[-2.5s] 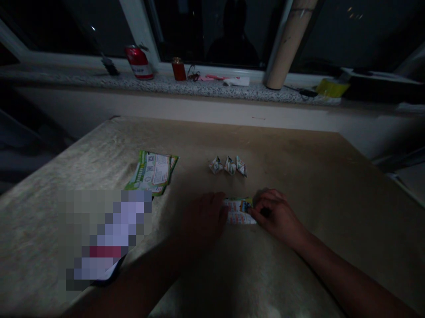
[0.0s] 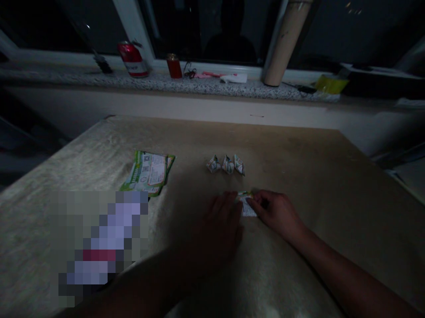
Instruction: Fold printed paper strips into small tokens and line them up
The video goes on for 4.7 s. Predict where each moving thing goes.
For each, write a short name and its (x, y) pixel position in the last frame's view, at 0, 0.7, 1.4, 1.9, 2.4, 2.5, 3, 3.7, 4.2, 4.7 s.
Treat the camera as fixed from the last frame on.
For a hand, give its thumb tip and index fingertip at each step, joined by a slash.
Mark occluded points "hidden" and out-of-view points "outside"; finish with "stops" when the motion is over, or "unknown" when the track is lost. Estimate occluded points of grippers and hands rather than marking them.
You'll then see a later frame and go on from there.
green and white printed paper slip: (241, 204) (241, 204) (241, 203) (241, 203) (241, 203) (241, 203) (240, 202) (243, 195) (242, 202) (242, 204)
left hand: (241, 225)/(242, 204) (252, 240)/(249, 208) (254, 238)/(250, 208) (252, 235)/(249, 208) (253, 233)/(250, 206) unknown
right hand: (250, 200)/(255, 208) (257, 200)/(251, 190) (259, 200)/(250, 191) (257, 198)/(250, 192) (257, 200)/(250, 189) (257, 200)/(250, 190) (256, 199)/(251, 195) (262, 196)/(266, 193) (263, 200)/(264, 194) (259, 201)/(258, 201)

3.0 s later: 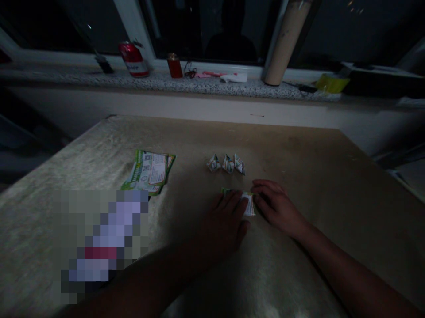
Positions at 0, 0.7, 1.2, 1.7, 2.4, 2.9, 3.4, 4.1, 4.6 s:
left hand: (248, 223)/(250, 202) (233, 195)/(228, 180) (236, 195)/(237, 195) stops
right hand: (256, 198)/(251, 194) (262, 195)/(266, 192) (262, 200)/(263, 193) (259, 200)/(258, 200) stops

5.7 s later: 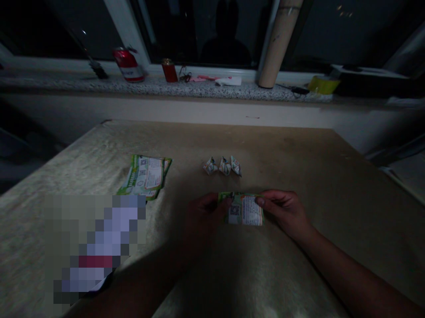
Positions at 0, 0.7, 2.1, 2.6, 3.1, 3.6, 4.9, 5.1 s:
green and white printed paper slip: (242, 208) (245, 215) (245, 215) (245, 215) (245, 217) stops
left hand: (232, 200)/(231, 203) (235, 206)/(237, 208) (234, 207)/(235, 208) (235, 207)/(235, 210) (236, 208)/(234, 211) (242, 212)/(239, 213) stops
right hand: (257, 201)/(255, 202) (252, 207)/(254, 206) (252, 206)/(254, 208) stops

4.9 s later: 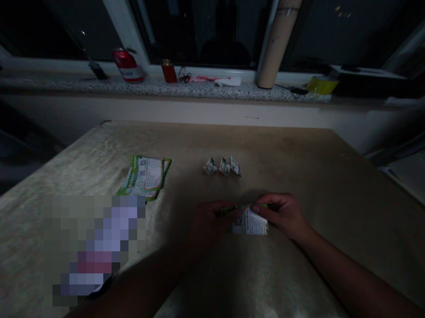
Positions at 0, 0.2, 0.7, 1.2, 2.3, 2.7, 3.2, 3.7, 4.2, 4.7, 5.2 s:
left hand: (241, 211)/(240, 212) (241, 211)/(240, 213) (242, 211)/(238, 215) (237, 209)/(233, 211) (229, 205)/(224, 206) (230, 207)/(240, 204) (238, 207)/(238, 205) (236, 208)/(240, 205) (234, 208)/(236, 205) (237, 210)/(239, 205) (240, 226)/(240, 206)
right hand: (252, 209)/(253, 211) (252, 210)/(253, 210) (251, 209)/(252, 210) (248, 206)/(248, 210) (246, 203)/(247, 209) (246, 203)/(248, 209) (246, 203)/(248, 209) (244, 212)/(239, 210) (242, 234)/(242, 232) (252, 227)/(249, 229) (245, 226)/(243, 200)

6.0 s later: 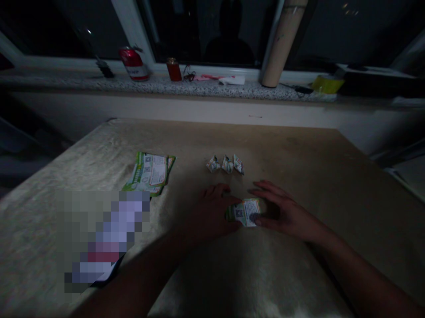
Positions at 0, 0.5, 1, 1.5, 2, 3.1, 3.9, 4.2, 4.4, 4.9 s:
green and white printed paper slip: (244, 212) (243, 213) (246, 214) (246, 214) (248, 201) (248, 214) stops
left hand: (239, 225)/(242, 202) (223, 226)/(229, 197) (236, 230)/(241, 209) (239, 231)/(241, 210) (234, 205)/(236, 205) (251, 212)/(251, 206) (246, 211)/(249, 212) (247, 210)/(249, 211) (247, 210)/(249, 211) (245, 210)/(246, 217)
right hand: (258, 221)/(251, 195) (258, 223)/(250, 201) (256, 230)/(247, 199) (259, 215)/(250, 194) (259, 205)/(256, 205) (257, 205)/(261, 212) (256, 206)/(260, 209) (257, 204)/(261, 209) (259, 202)/(261, 208) (255, 200)/(258, 205)

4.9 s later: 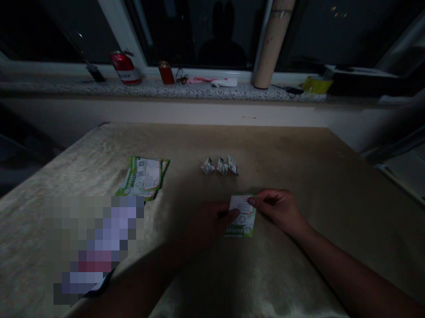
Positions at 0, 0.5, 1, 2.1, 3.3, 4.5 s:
green and white printed paper slip: (241, 216) (240, 214) (238, 213) (232, 212) (234, 207) (237, 208)
left hand: (240, 211)/(241, 218) (239, 208)/(239, 216) (234, 207)/(232, 214) (226, 208)/(224, 207) (229, 216)/(226, 214) (233, 234)/(230, 203)
right hand: (249, 201)/(253, 206) (245, 207)/(246, 186) (243, 208)/(247, 183) (241, 225)/(238, 224) (241, 215)/(238, 214) (244, 224)/(239, 199)

